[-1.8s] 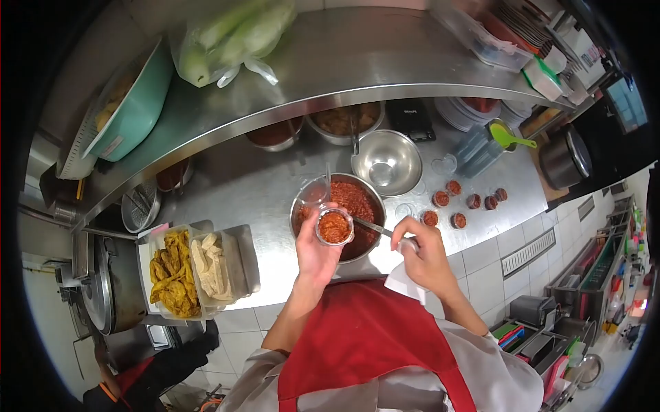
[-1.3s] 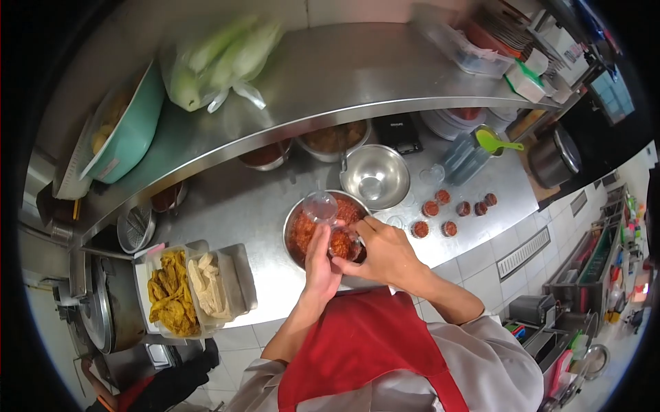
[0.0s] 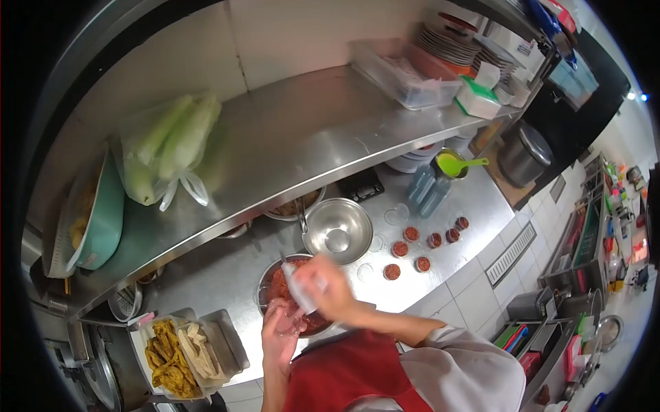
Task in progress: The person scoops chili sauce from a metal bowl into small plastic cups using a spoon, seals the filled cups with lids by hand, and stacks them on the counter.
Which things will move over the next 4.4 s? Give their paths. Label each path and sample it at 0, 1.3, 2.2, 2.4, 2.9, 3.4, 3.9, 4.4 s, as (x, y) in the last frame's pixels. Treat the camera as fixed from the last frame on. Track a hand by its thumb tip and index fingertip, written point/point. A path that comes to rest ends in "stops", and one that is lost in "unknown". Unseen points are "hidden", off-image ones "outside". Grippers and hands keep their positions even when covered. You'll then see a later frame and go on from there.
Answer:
metal spoon: hidden (339, 299) (327, 292) (325, 292) (325, 297) (303, 324) (321, 305) (338, 297)
white paper tissue: (299, 288) hidden (247, 299) stops
small plastic sauce cup: (291, 320) hidden (255, 338) (251, 336) (257, 331) (264, 325) (248, 331) (320, 328)
left hand: (278, 312)/(282, 307) (245, 325)/(243, 332) (247, 350)/(244, 331) (246, 350)/(240, 327) (255, 343)/(246, 333) (264, 337)/(251, 330) (244, 344)/(238, 330) (305, 333)/(297, 321)
right hand: (301, 281)/(303, 276) (345, 159)/(347, 144) (340, 307)/(337, 289) (355, 310)/(338, 298) (362, 317)/(342, 307) (342, 333)/(325, 327) (363, 316)/(342, 303) (321, 345)/(315, 307)

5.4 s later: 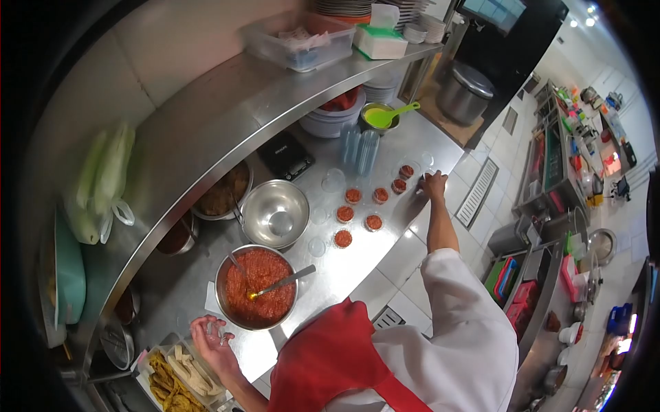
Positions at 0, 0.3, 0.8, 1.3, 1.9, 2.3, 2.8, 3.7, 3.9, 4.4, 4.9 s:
metal spoon: (283, 282) (283, 282) (283, 282) (283, 282) (259, 291) (254, 295) (244, 286) (247, 283) (252, 291) (247, 296) (256, 265)
small plastic sauce cup: (424, 182) (423, 166) (425, 164) (419, 164) stops
small plastic sauce cup: (213, 332) (234, 333) (353, 236) (342, 257) (305, 336) (255, 352) (222, 321) (212, 340) (215, 341) (216, 318) (221, 316)
left hand: (196, 326)/(203, 320) (215, 326)/(225, 321) (341, 225)/(348, 226) (332, 248)/(334, 248) (289, 349)/(291, 335) (238, 359)/(240, 348) (200, 322)/(213, 308) (193, 347)/(205, 331) (196, 347)/(208, 333) (194, 321)/(208, 307) (197, 323)/(211, 308)
right hand: (422, 180)/(438, 171) (419, 185)/(434, 173) (421, 169)/(431, 143) (420, 165)/(425, 140) (281, 285)/(279, 283) (263, 289)/(267, 288) (258, 283)/(254, 281) (262, 287)/(258, 285) (259, 290)/(257, 289) (264, 295)/(250, 294) (264, 271)/(260, 267)

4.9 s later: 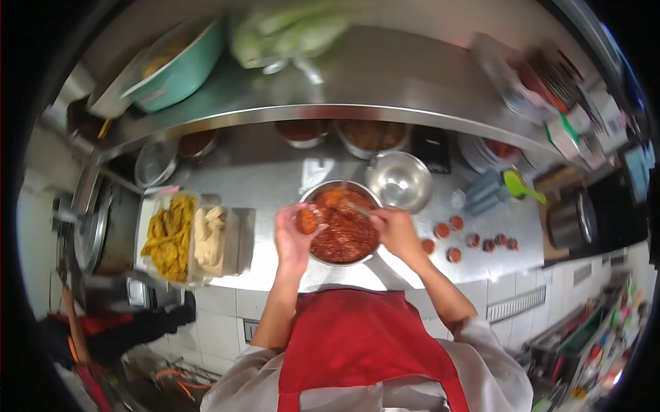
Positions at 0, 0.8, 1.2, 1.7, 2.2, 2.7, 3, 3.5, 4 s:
metal spoon: (359, 208) (365, 228) stops
small plastic sauce cup: (307, 220) (443, 274) (419, 273) (413, 277) (409, 271) (409, 267) (409, 265) stops
small plastic sauce cup: (427, 246) (427, 246) (427, 246) (427, 246) (427, 246) (433, 252) (434, 262) (426, 265) (424, 269)
left hand: (280, 207)/(303, 207) (435, 260)/(434, 263) (415, 274)/(413, 269) (408, 276)/(408, 274) (396, 271)/(394, 270) (418, 264)/(413, 250) (437, 261)/(439, 255) (433, 268)/(431, 263) (428, 267)/(426, 267)
right hand: (375, 218)/(373, 213) (442, 289)/(452, 257) (429, 278)/(425, 261) (423, 276)/(419, 265) (427, 274)/(425, 257) (445, 263)/(447, 237) (446, 271)/(445, 238) (441, 259)/(435, 253) (437, 264)/(432, 256)

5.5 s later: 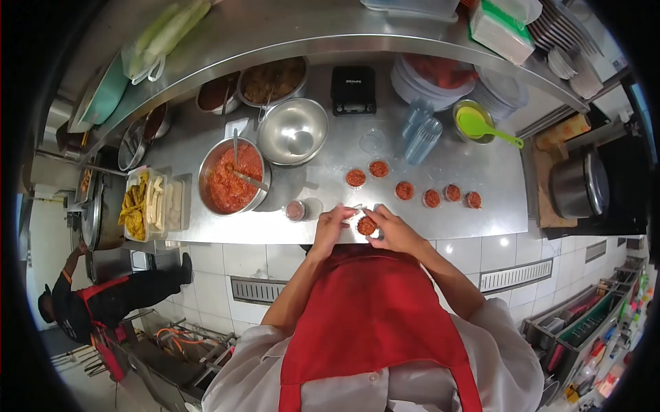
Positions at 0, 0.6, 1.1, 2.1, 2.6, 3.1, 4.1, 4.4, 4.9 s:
small plastic sauce cup: (366, 225) (351, 216) (352, 216) (293, 196) (293, 196) (293, 196) hidden hidden hidden
small plastic sauce cup: (356, 177) (356, 177) (356, 177) (350, 196) (352, 213) (349, 213) (303, 186) (312, 180) (312, 180)
small plastic sauce cup: (378, 168) (378, 168) (378, 168) (378, 168) (378, 168) (378, 168) (373, 173) (371, 174) (364, 221)
left hand: (347, 210)/(357, 212) (345, 218)/(344, 211) (344, 215)/(340, 214) (313, 212)/(318, 209) (346, 213)/(342, 209) (343, 213)/(339, 210) (307, 182)/(303, 181) (304, 194)/(281, 191) (329, 217)/(341, 223)
right hand: (372, 240)/(365, 210) (358, 208)/(354, 203) (353, 207)/(348, 206) (347, 208)/(345, 169) (352, 225)/(353, 190) (355, 206)/(346, 199) (354, 175)/(370, 150) (364, 183)/(373, 147) (365, 233)/(364, 190)

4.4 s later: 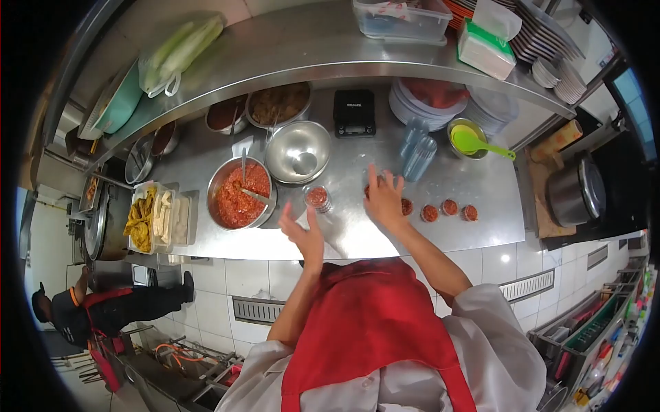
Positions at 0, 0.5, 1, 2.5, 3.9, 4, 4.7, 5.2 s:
small plastic sauce cup: (371, 192) (365, 235) (363, 232) (339, 178) (363, 155) stops
small plastic sauce cup: (406, 207) (406, 207) (406, 207) (404, 206) (376, 224) (376, 225) (373, 213) (373, 213)
small plastic sauce cup: (429, 213) (429, 213) (429, 213) (429, 213) (429, 213) (429, 213) (427, 214) (407, 224)
left hand: (310, 209)/(288, 205) (333, 231)/(344, 237) (361, 232)/(354, 228) (340, 176)/(335, 178) (376, 223)/(373, 217) (375, 226)/(372, 220) (411, 205)/(408, 202) (406, 207)/(407, 207)
right hand: (366, 200)/(373, 165) (367, 246)/(366, 206) (369, 231)/(365, 217) (397, 211)/(417, 187) (387, 220)/(384, 216) (384, 221)/(383, 217) (425, 223)/(440, 207) (423, 231)/(427, 214)

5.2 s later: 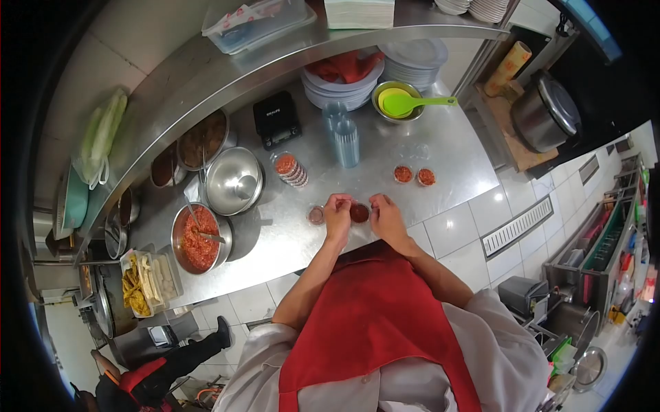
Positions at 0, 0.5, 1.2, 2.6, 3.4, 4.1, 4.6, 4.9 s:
small plastic sauce cup: (426, 177) (426, 177) (426, 177) (426, 177) (426, 177) (426, 177) (417, 182) (411, 186)
small plastic sauce cup: (359, 212) (363, 208) (360, 204) (322, 196) (322, 196) (322, 196) hidden hidden
small plastic sauce cup: (403, 174) (403, 174) (403, 174) (372, 211) (368, 210) (362, 214) (320, 189) (322, 189)
left hand: (348, 198)/(349, 197) (333, 186)/(343, 189) (360, 202)/(350, 200) (347, 202)/(361, 204) (362, 209)/(359, 205) (350, 213)/(346, 206) (323, 188)/(307, 184) (358, 200)/(362, 201)
right hand: (375, 215)/(373, 197) (360, 223)/(363, 194) (366, 198)/(361, 191) (375, 227)/(372, 187) (376, 203)/(370, 196) (365, 203)/(364, 201) (394, 174)/(422, 160) (400, 195)/(410, 175)

